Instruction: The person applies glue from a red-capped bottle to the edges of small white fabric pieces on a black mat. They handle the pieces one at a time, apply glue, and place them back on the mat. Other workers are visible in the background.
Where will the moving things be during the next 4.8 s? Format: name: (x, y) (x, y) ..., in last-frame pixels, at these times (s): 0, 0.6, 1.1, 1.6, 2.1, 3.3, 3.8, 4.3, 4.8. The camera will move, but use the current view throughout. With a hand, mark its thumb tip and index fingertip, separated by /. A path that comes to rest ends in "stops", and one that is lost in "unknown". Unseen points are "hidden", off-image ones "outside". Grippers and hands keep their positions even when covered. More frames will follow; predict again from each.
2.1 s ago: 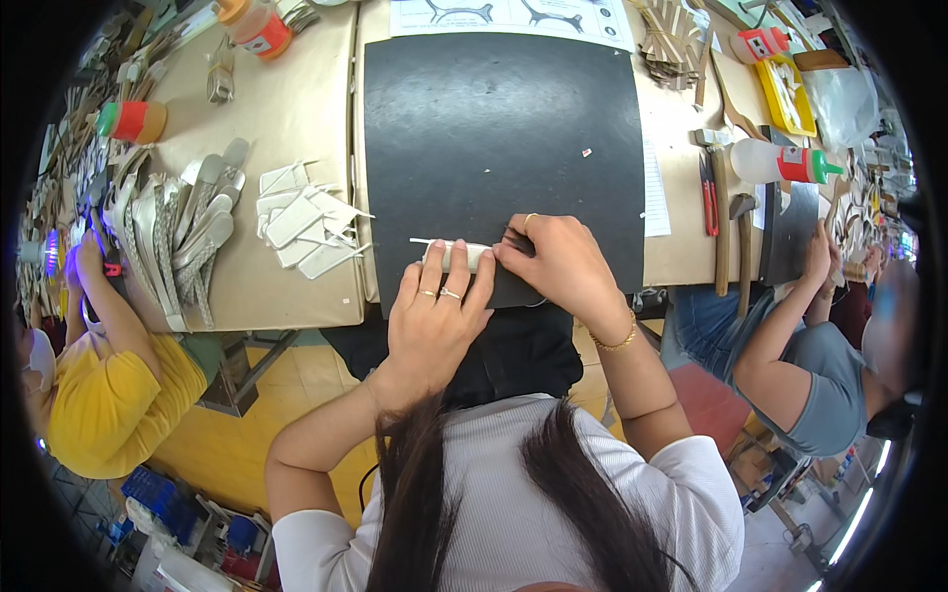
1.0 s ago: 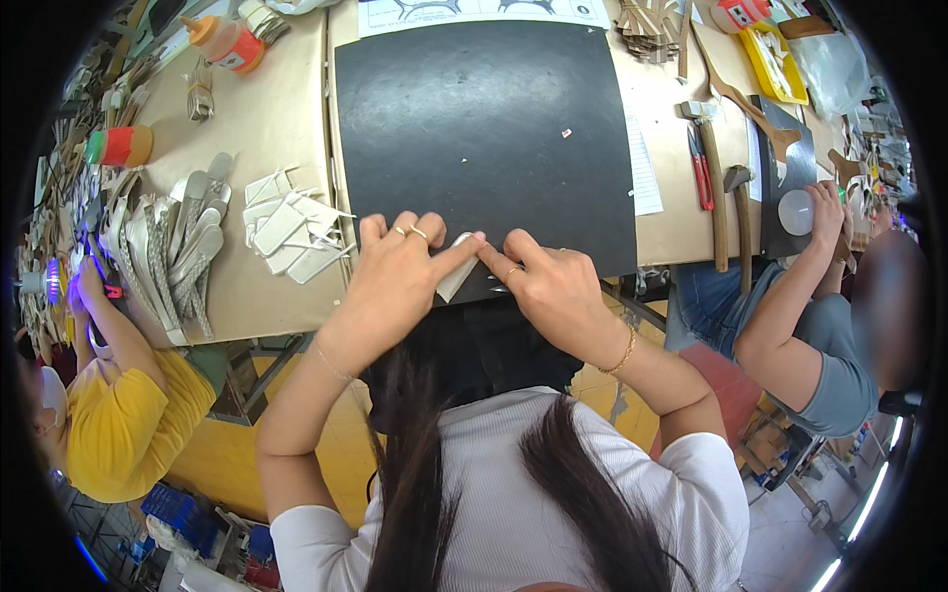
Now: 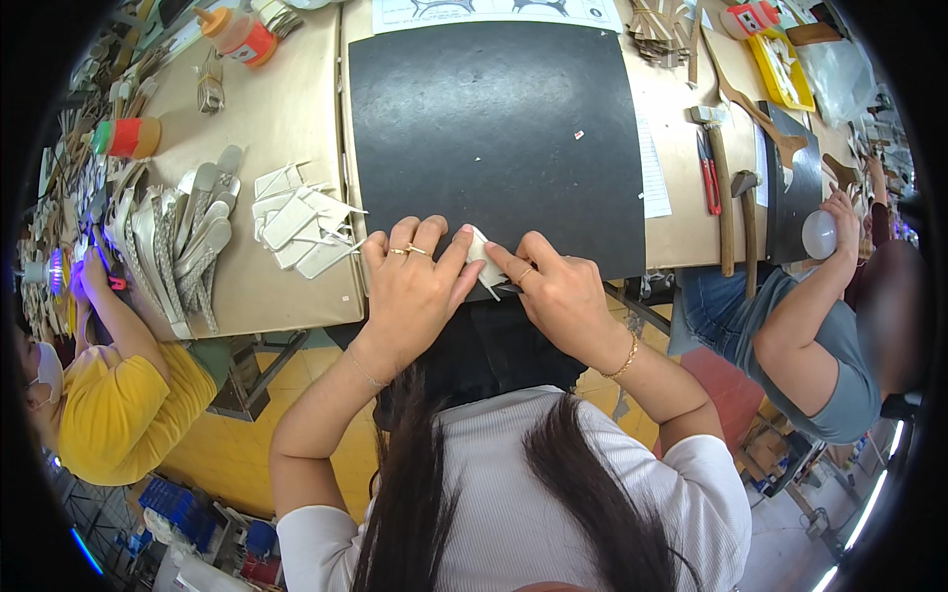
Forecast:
blue thread snips: (511, 287) (521, 282) (522, 292) (569, 285) (540, 261) (675, 18) (545, 156) (500, 159) (532, 175)
white fabric piece: (484, 259) (468, 236) (469, 237) (477, 246) (452, 268) (333, 259) (286, 240) hidden hidden
thin white fabric strip: hidden hidden hidden (529, 268) (506, 250) (638, 245) stops
left hand: (470, 264)/(467, 233) (464, 251)/(457, 213) (467, 252)/(456, 214) (474, 266)/(477, 235) (468, 265)/(459, 253) (340, 249)/(329, 240) (304, 231)/(294, 220) (311, 252)/(278, 213) (302, 246)/(280, 229)
right hand: (525, 275)/(497, 246) (535, 271)/(505, 241) (536, 279)/(509, 252) (584, 278)/(558, 253) (536, 272)/(543, 237) (676, 24)/(675, 12) (543, 165)/(541, 138) (498, 162)/(495, 138) (351, 209)/(357, 194)

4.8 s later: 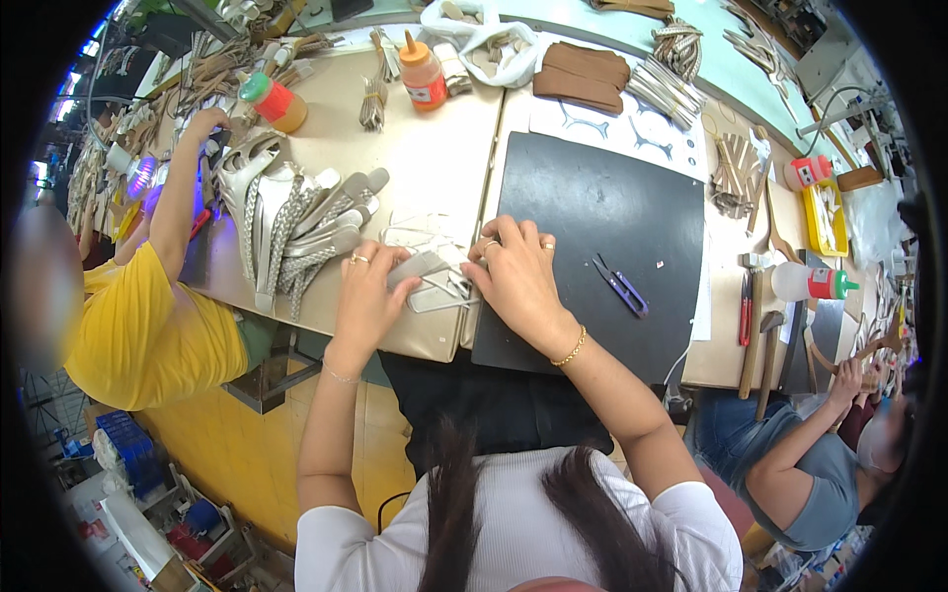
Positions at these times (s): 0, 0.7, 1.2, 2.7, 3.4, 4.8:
orange glue bottle with red label: (422, 75) (422, 75) (422, 75) (422, 75) (422, 75) (709, 212)
blue thread snips: (622, 287) (622, 287) (622, 287) (618, 281) hidden (681, 279)
stack of white fabric pieces: (432, 271) (422, 266) (420, 263) (504, 274) (571, 261) (568, 260)
left hand: (416, 281)/(402, 259) (399, 268)/(389, 236) (422, 308)/(370, 279) (506, 268)/(503, 246) (567, 278)/(575, 223) (537, 285)/(525, 244)
right hand: (473, 268)/(480, 257) (453, 262)/(464, 254) (388, 264)/(419, 210) (615, 292)/(630, 281) (665, 240)/(676, 228) (669, 252)/(699, 156)

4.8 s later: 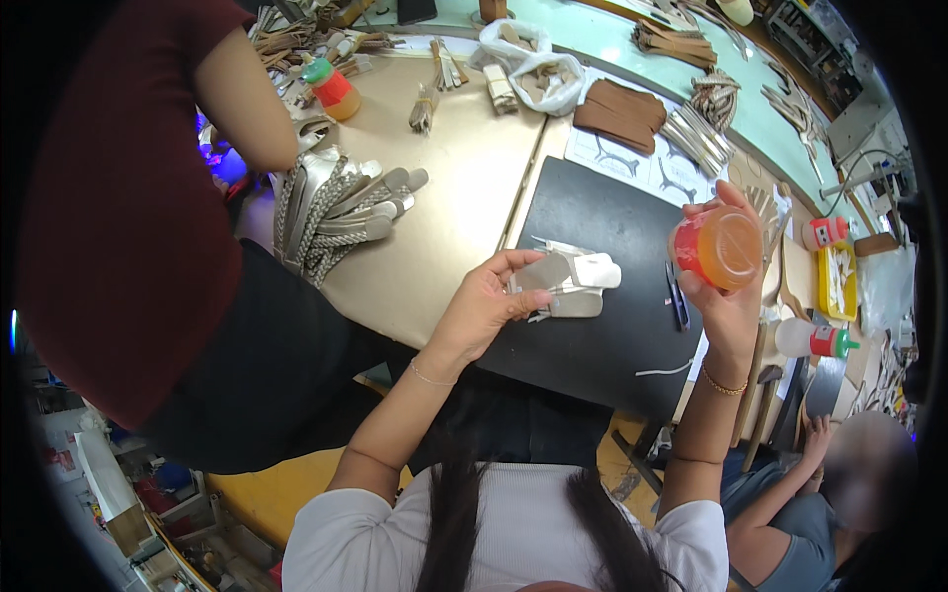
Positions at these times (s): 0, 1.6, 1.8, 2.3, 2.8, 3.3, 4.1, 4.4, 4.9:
orange glue bottle with red label: (715, 247) (709, 242) (714, 245) (723, 246) (722, 272) (743, 287) (714, 275) (709, 276) (806, 280)
white fabric piece: (542, 272) (593, 347) (593, 344) (598, 340) (599, 340) (594, 332) (598, 345) (597, 338) (585, 299)
left hand: (549, 298)/(544, 260) (567, 354)/(577, 317) (567, 352)/(576, 315) (572, 347)/(580, 312) (571, 346)/(580, 310) (565, 335)/(572, 303) (573, 345)/(561, 293) (570, 339)/(555, 291) (554, 299)/(552, 264)
right hand: (674, 278)/(713, 196) (778, 231)/(718, 182) (783, 235)/(724, 183) (790, 245)/(736, 185) (749, 300)/(735, 217) (815, 330)/(766, 213) (756, 321)/(708, 188) (747, 324)/(708, 194) (863, 299)/(810, 218)

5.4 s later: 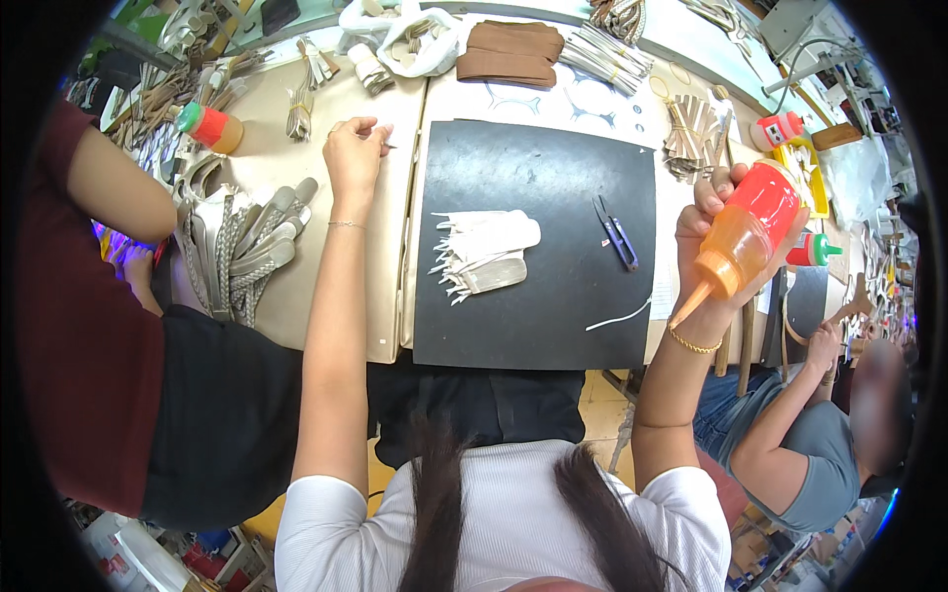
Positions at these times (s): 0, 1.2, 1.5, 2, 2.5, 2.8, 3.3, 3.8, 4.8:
orange glue bottle with red label: (751, 225) (719, 228) (723, 230) (713, 223) (680, 180) (644, 156) (636, 162) (745, 202) (693, 186)
white fabric piece: (381, 141) (390, 112) (401, 112) stops
white fabric piece: hidden hidden hidden (516, 222) (513, 218) (511, 250) (506, 260) (513, 260) (515, 263)
left hand: (384, 129)/(370, 118) (377, 122)/(377, 116) (385, 116)/(377, 111) (502, 241)/(502, 222) (506, 227)/(500, 209) (512, 245)/(504, 224) (507, 251)/(504, 228) stops
right hand: (808, 224)/(743, 168) (783, 215)/(708, 172) (783, 219)/(709, 174) (781, 212)/(704, 165) (762, 210)/(699, 117) (690, 201)/(656, 90) (671, 212)/(646, 92) (836, 315)/(755, 105) (777, 245)/(710, 89)

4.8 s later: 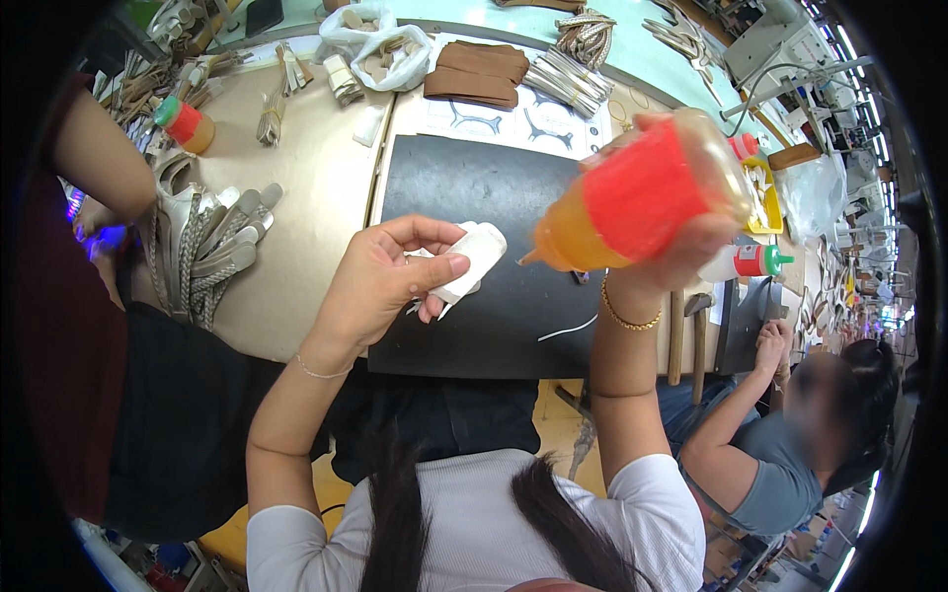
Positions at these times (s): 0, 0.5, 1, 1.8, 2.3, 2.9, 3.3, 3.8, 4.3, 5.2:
orange glue bottle with red label: (640, 192) (591, 187) (567, 181) (688, 187) (693, 191) (665, 186) (610, 158) (570, 153) (577, 160) (566, 168)
white fabric piece: (471, 260) (471, 267) (470, 270) (350, 158) (356, 148) stops
white fabric piece: hidden hidden hidden hidden hidden (466, 240) (451, 218) (469, 254) (474, 252) (491, 261)
left hand: (464, 261)/(461, 241) (469, 266)/(465, 243) (467, 269)/(465, 245) (349, 156)/(344, 148) (352, 151)/(340, 136) (450, 251)/(443, 237) (437, 224)/(430, 209) (461, 265)/(456, 241) (457, 258)/(457, 237) (471, 272)/(471, 247)
right hand: (718, 237)/(661, 107) (638, 224)/(595, 122) (575, 212)/(551, 132) (760, 186)/(678, 131) (760, 191)/(677, 133) (743, 178)/(655, 127) (702, 175)/(629, 100) (574, 170)/(564, 104) (565, 186)/(573, 106) (553, 203)/(554, 115)

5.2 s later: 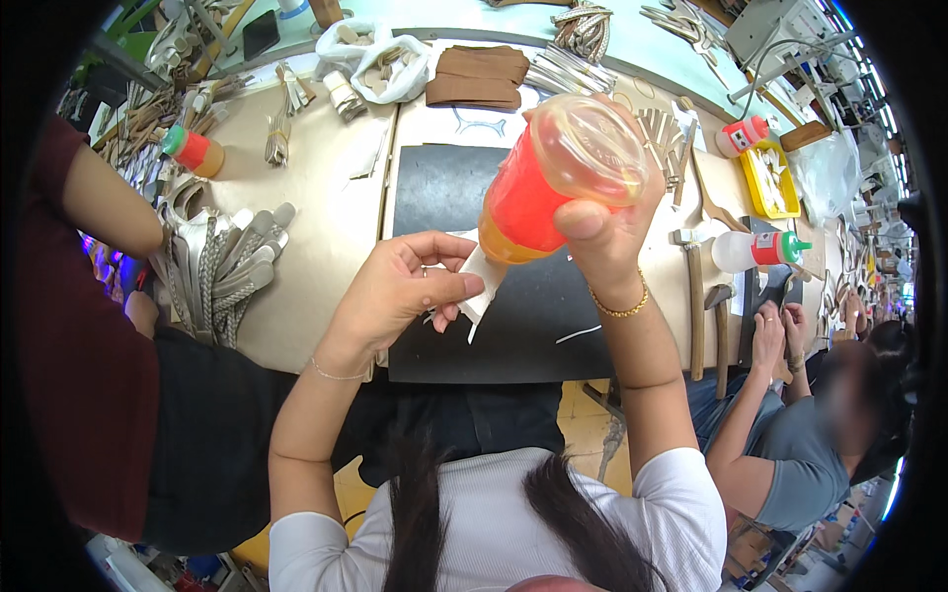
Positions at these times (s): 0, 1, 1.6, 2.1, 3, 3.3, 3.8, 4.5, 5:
orange glue bottle with red label: (557, 178) (670, 181) (664, 182) (670, 187) (621, 174) (586, 178) (590, 187) (592, 192) (571, 201)
white fabric piece: (481, 281) (353, 199) (348, 200) (351, 190) stops
white fabric piece: hidden hidden hidden hidden (455, 257) (471, 286) (471, 293) (474, 302) (468, 305)
left hand: (480, 282)/(480, 256) (356, 178)/(353, 175) (352, 184)/(348, 184) (352, 188)/(335, 183) (454, 259)/(450, 240) (469, 285)/(464, 255) (468, 289)/(466, 259) (472, 300)/(468, 268) (469, 300)/(466, 268)
right hand: (542, 217)/(543, 122) (761, 176)/(658, 115) (749, 171)/(648, 118) (755, 181)/(656, 122) (700, 197)/(626, 113) (602, 224)/(579, 120) (609, 241)/(575, 123) (644, 242)/(578, 98) (579, 254)/(547, 130)

